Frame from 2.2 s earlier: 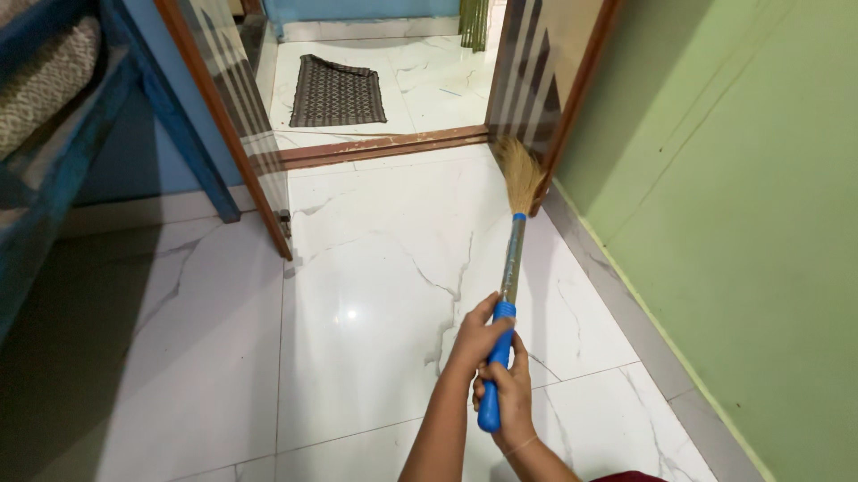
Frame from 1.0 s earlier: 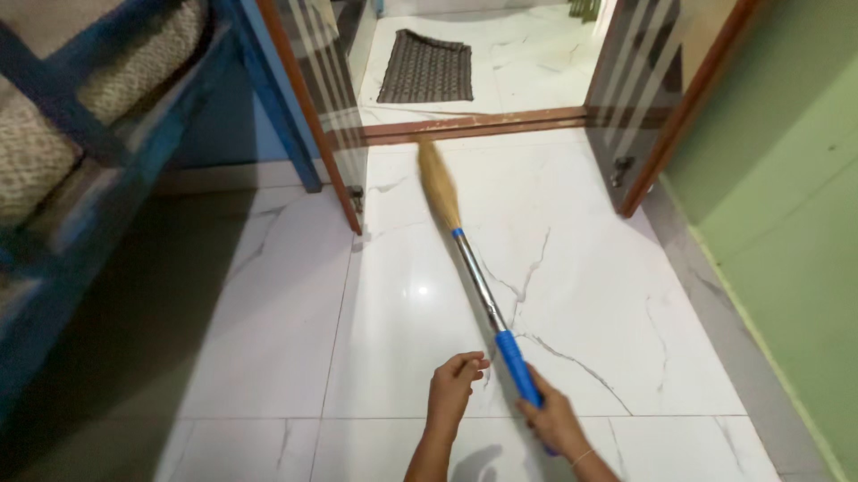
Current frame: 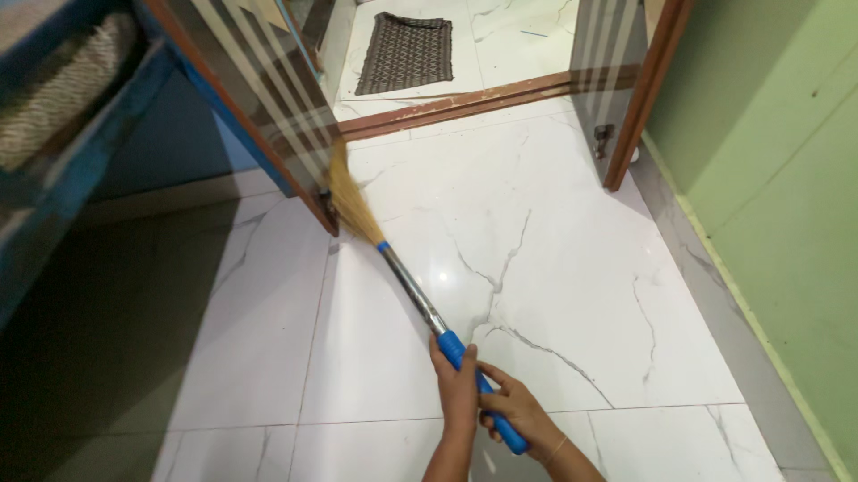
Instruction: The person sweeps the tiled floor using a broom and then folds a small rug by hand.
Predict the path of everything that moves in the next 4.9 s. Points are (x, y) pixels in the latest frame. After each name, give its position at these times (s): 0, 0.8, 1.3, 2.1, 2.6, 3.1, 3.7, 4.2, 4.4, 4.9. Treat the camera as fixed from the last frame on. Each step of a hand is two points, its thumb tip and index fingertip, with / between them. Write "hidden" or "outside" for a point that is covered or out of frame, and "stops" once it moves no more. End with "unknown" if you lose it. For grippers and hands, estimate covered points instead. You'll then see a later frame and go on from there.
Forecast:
grass broom with blue handle: (416, 295) (441, 278) (475, 256) (393, 253) (389, 239) (477, 216) (530, 227) (552, 267) (531, 266) (559, 246)
left hand: (471, 348)/(434, 335) (472, 353)/(453, 341) (478, 337)/(471, 353) (496, 356)/(488, 355) (481, 350)/(488, 358) (489, 386)/(478, 382) (466, 378)/(470, 373) (446, 380)/(450, 376) (450, 372)/(456, 374) (509, 367)/(498, 347)
right hand: (480, 399)/(475, 363) (494, 384)/(493, 349) (507, 374)/(515, 337) (451, 334)/(446, 322) (432, 339)/(440, 296) (516, 308)/(513, 286) (585, 320)/(588, 331) (586, 364)/(587, 374) (546, 375)/(554, 347) (578, 371)/(577, 380)

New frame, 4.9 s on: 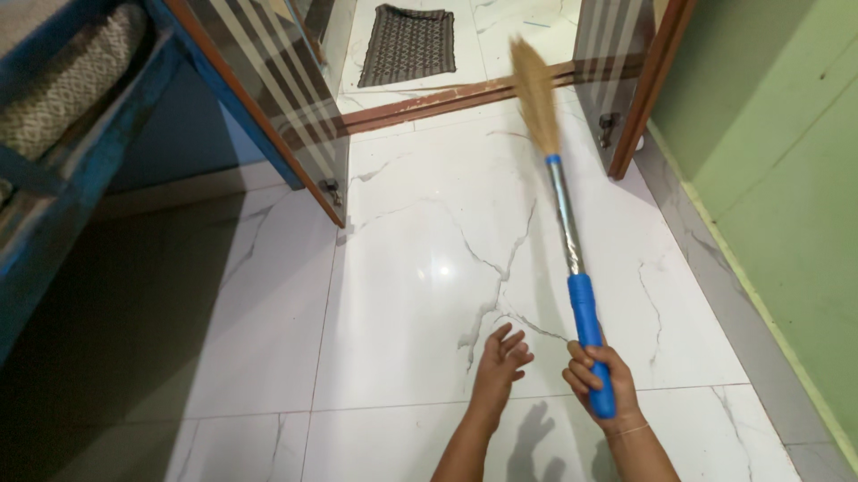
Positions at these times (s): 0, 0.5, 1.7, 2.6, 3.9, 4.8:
grass broom with blue handle: (568, 225) (474, 262) (436, 265) (475, 203) (495, 273) (533, 267)
left hand: (522, 344)/(509, 325) (535, 348)/(505, 327) (480, 328)/(437, 290) (499, 265)/(474, 230) (540, 330)/(509, 306) (451, 341)/(455, 325)
right hand: (589, 346)/(588, 355) (529, 378)/(511, 350) (570, 345)/(554, 325) (575, 343)/(559, 324) (561, 350)/(545, 358) (605, 353)/(597, 360)

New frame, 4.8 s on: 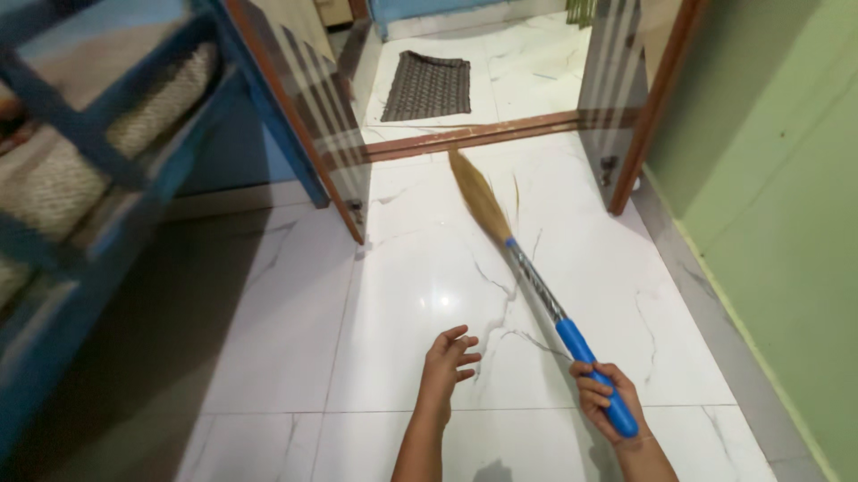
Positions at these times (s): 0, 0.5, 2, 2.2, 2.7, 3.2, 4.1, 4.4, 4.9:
grass broom with blue handle: (538, 284) (494, 279) (525, 228) (553, 225) (450, 263) (533, 211) (499, 206) (417, 248) (554, 244)
left hand: (463, 340)/(466, 330) (461, 360)/(452, 322) (459, 345)/(464, 334) (457, 348)/(463, 339) (455, 355)/(455, 347) (492, 346)/(489, 332) (463, 361)/(470, 352) (468, 361)/(475, 352) (477, 370)/(485, 361)
right hand: (600, 364)/(594, 370) (538, 344)/(537, 359) (531, 317)/(542, 282) (533, 277)/(540, 268) (511, 348)/(506, 307) (506, 295)/(509, 268) (485, 284)/(503, 259) (474, 323)/(470, 296) (562, 337)/(567, 303)

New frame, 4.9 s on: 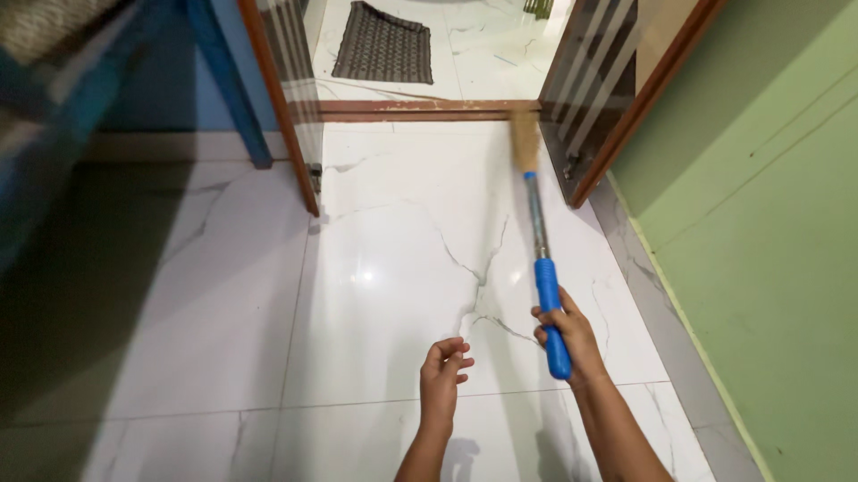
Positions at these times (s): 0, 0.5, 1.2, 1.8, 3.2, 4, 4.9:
grass broom with blue handle: (539, 228) (438, 276) (480, 234) (502, 259) (476, 256) (493, 118) (456, 138)
left hand: (456, 353)/(462, 343) (459, 354)/(460, 342) (479, 331)/(475, 318) (515, 327)/(476, 301) (494, 274)/(480, 270) (455, 182)/(456, 177) (420, 180)/(425, 184)
right hand: (545, 320)/(544, 286) (517, 361)/(491, 333) (499, 359)/(501, 312) (506, 354)/(501, 318) (519, 374)/(517, 335) (488, 189)/(502, 174) (470, 196)/(475, 184)

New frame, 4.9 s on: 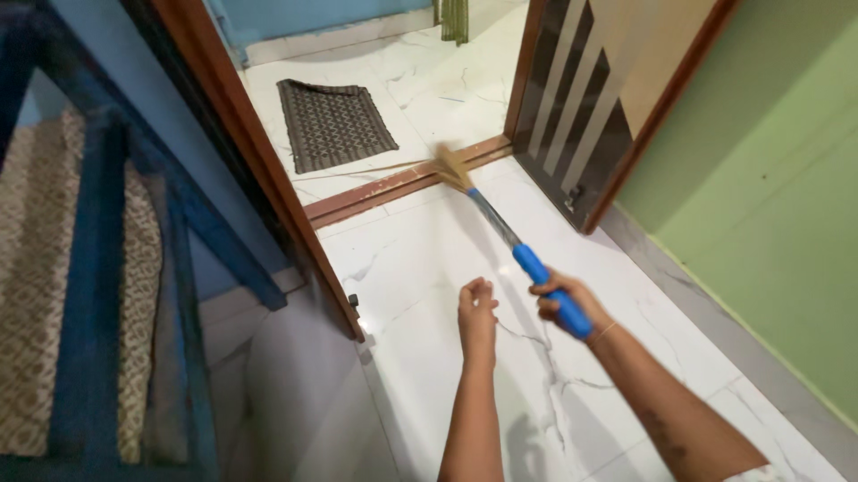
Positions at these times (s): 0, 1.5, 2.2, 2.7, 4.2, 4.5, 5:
grass broom with blue handle: (503, 228) (498, 164) (504, 151) (479, 97) (422, 79) (414, 75) (428, 43)
left hand: (489, 285)/(486, 281) (432, 248)/(431, 251) (464, 193)/(457, 198) (453, 138)/(463, 145) (371, 159)/(360, 160) (383, 178)/(377, 179) (378, 179)/(374, 178)
right hand: (546, 285)/(538, 267) (485, 212)/(483, 206) (534, 176)/(528, 179) (563, 142)/(537, 133) (437, 35)/(473, 5) (430, 51)/(461, 28) outside

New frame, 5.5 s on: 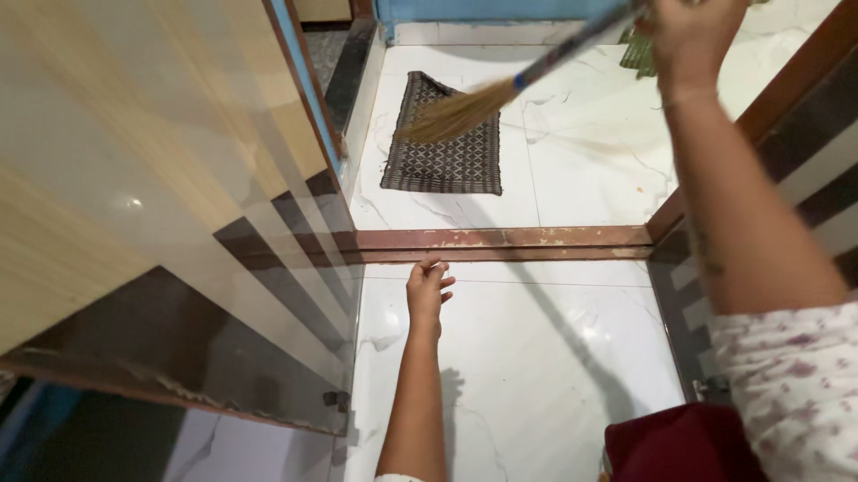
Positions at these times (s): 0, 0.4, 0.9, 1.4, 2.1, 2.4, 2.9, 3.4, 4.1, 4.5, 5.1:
grass broom with blue handle: (620, 112) (654, 125) (531, 180) (530, 192) (571, 175) (621, 182) (605, 217) stops
small dark patterned rug: (446, 145) (446, 145) (446, 145) (446, 145) (446, 145) (446, 145) (446, 145) (446, 145) (470, 129) (498, 170) (504, 186)
left hand: (441, 266)/(440, 259) (449, 271)/(448, 263) (510, 257)/(521, 247) (545, 278)/(519, 242) (586, 202)/(579, 191) (541, 225)/(529, 216) (493, 236)/(474, 225) (504, 261)/(476, 226) (501, 256)/(476, 231) (486, 257)/(476, 258) (464, 145)/(462, 156)

